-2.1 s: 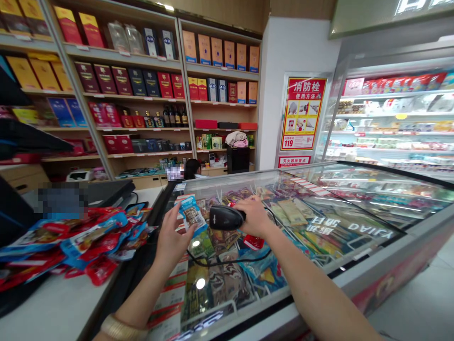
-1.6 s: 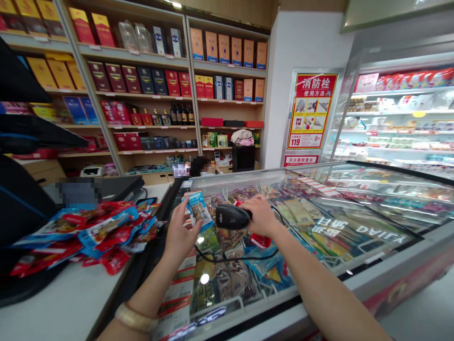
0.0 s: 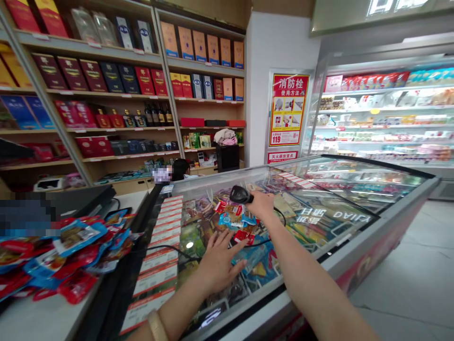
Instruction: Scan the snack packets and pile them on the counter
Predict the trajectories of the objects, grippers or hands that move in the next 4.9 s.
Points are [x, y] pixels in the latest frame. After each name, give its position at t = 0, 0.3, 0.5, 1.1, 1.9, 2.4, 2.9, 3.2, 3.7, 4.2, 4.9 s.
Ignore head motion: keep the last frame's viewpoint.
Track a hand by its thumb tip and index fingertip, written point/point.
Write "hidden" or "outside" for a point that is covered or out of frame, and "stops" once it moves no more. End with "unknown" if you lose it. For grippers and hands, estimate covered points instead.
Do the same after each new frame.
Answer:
black barcode scanner: [240, 195] [239, 196] [239, 196] [235, 195] [214, 221] [217, 217] [220, 215] [224, 205] stops
red snack packet: [245, 235] [245, 235] [243, 236] [179, 225] [137, 216] [103, 208] [65, 229] [54, 241] stops
blue snack packet: [228, 220] [228, 220] [228, 220] [228, 220] [228, 220] [228, 220] [228, 220] [228, 220] [203, 219] [198, 226] [191, 226]
left hand: [243, 262]/[246, 241] [241, 255]/[246, 245] [234, 246]/[241, 243] [177, 221]/[178, 217] unknown
right hand: [246, 202]/[247, 200] [245, 203]/[246, 201] [245, 203]/[245, 200] [240, 204]/[240, 200] [220, 230]/[218, 219] [221, 224]/[221, 216] [225, 220]/[222, 214] [229, 212]/[228, 207] stops

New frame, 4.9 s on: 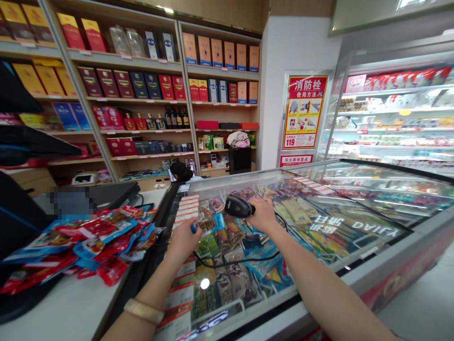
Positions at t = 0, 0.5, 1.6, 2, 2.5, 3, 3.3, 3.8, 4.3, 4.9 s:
black barcode scanner: [239, 207] [233, 214] [234, 214] [238, 210] [248, 198] [260, 194] [257, 194] [253, 195] [233, 209] [231, 212]
blue snack packet: [209, 224] [200, 213] [145, 195] [78, 228] hidden hidden hidden hidden hidden hidden
blue snack packet: [257, 222] [257, 222] [257, 222] [257, 222] [257, 222] [257, 222] [256, 220] [230, 222] [206, 216] [206, 217]
left hand: [198, 228]/[201, 225] [196, 221]/[192, 220] [142, 206]/[134, 210] [94, 222]/[80, 226] [149, 208]/[138, 196] [244, 234]/[246, 225] [262, 226]/[247, 223] [222, 231]/[220, 226] [204, 226]/[200, 226] [204, 227]/[201, 227]
right hand: [245, 215]/[244, 209] [238, 222]/[236, 214] [239, 220]/[237, 214] [243, 217]/[241, 212] [252, 206]/[252, 203] [263, 201]/[265, 198] [263, 203]/[263, 200] [258, 204]/[259, 202] [237, 219]/[236, 212] [235, 221]/[235, 216]

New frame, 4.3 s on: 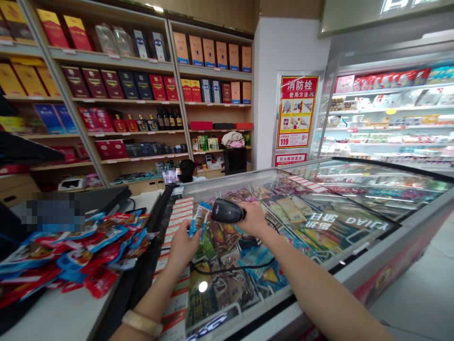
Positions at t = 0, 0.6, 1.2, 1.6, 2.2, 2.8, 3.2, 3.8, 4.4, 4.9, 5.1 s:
black barcode scanner: [228, 211] [226, 214] [228, 215] [232, 209] [246, 195] [243, 198] [237, 204] [219, 226] [223, 220] stops
blue snack packet: [200, 219] [200, 220] [87, 222] [88, 228] hidden hidden hidden hidden hidden hidden hidden
red snack packet: hidden hidden hidden hidden [241, 212] [216, 214] [177, 223] [171, 228] [181, 207] [110, 226] [74, 235]
left hand: [198, 230]/[195, 230] [198, 230]/[195, 231] [93, 232]/[85, 229] [113, 225]/[108, 218] [238, 219]/[238, 207] [219, 227]/[223, 224] [180, 225]/[173, 223] [187, 224]/[181, 225] [175, 216]/[170, 213] unknown
right hand: [232, 220]/[231, 214] [231, 223]/[230, 217] [232, 222]/[231, 216] [236, 217]/[235, 211] [250, 204]/[251, 200] [248, 207]/[248, 201] [241, 212]/[241, 208] [219, 238]/[219, 227] [222, 232]/[226, 226] [225, 228]/[228, 223] [227, 227]/[227, 221]

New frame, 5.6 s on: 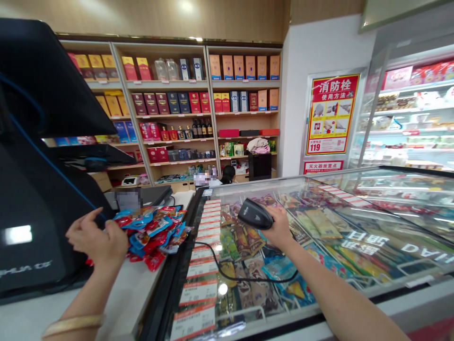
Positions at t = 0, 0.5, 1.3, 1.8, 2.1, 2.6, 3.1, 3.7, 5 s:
black barcode scanner: [255, 215] [253, 215] [250, 218] [254, 212] [249, 219] [254, 213] [254, 216] [249, 220] [265, 202]
clear brown snack packet: hidden hidden [163, 236] [187, 218] [202, 228] [213, 223] [213, 209] [219, 211] [228, 223]
left hand: [112, 220]/[99, 210] [188, 236]/[193, 226] [173, 242]/[174, 243] [203, 211]/[198, 211] [218, 227]/[213, 222] [212, 225]/[208, 219] [212, 217]/[210, 211] [212, 216]/[220, 215] [234, 227]/[232, 230]
right hand: [256, 224]/[258, 219] [256, 223]/[258, 219] [253, 227]/[253, 219] [258, 222]/[258, 217] [251, 228]/[253, 221] [257, 223]/[258, 218] [256, 225]/[258, 219] [251, 231]/[253, 222] [265, 213]/[267, 211]

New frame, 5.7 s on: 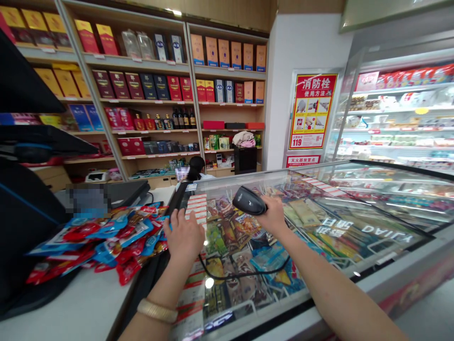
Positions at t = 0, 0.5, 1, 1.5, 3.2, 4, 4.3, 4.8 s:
black barcode scanner: [249, 201] [247, 204] [246, 206] [238, 217] [252, 198] [246, 204] [245, 206] [242, 208]
blue snack packet: hidden [161, 217] [186, 218] [197, 220] [229, 221] [245, 228] stops
blue snack packet: hidden hidden hidden hidden hidden hidden [132, 219] [179, 203]
left hand: [201, 226]/[202, 217] [181, 222]/[183, 209] [188, 218]/[189, 206] [201, 215]/[187, 203] [229, 235]/[233, 221] [139, 220]/[128, 215] [134, 221]/[130, 217] [173, 205]/[171, 206]
right hand: [253, 210]/[254, 209] [248, 214]/[249, 207] [245, 216]/[248, 211] [239, 228]/[241, 219] [254, 208]/[256, 207] [250, 214]/[249, 210] [248, 215]/[248, 212] [246, 219]/[246, 212]

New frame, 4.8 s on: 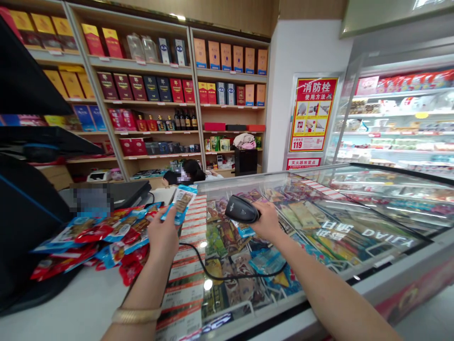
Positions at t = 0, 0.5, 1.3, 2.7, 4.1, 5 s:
black barcode scanner: [242, 209] [238, 214] [243, 209] [243, 209] [237, 217] [235, 225]
blue snack packet: [180, 204] [208, 213] [215, 220] [236, 221] hidden hidden
left hand: [174, 206]/[172, 206] [206, 220]/[201, 219] [214, 223]/[210, 223] [170, 229]/[168, 225] [195, 213]/[199, 221] [203, 219]/[210, 227]
right hand: [245, 220]/[246, 214] [243, 224]/[244, 219] [246, 219]/[247, 214] [248, 217]/[247, 212] [241, 225]/[242, 222] [246, 228]/[241, 220]

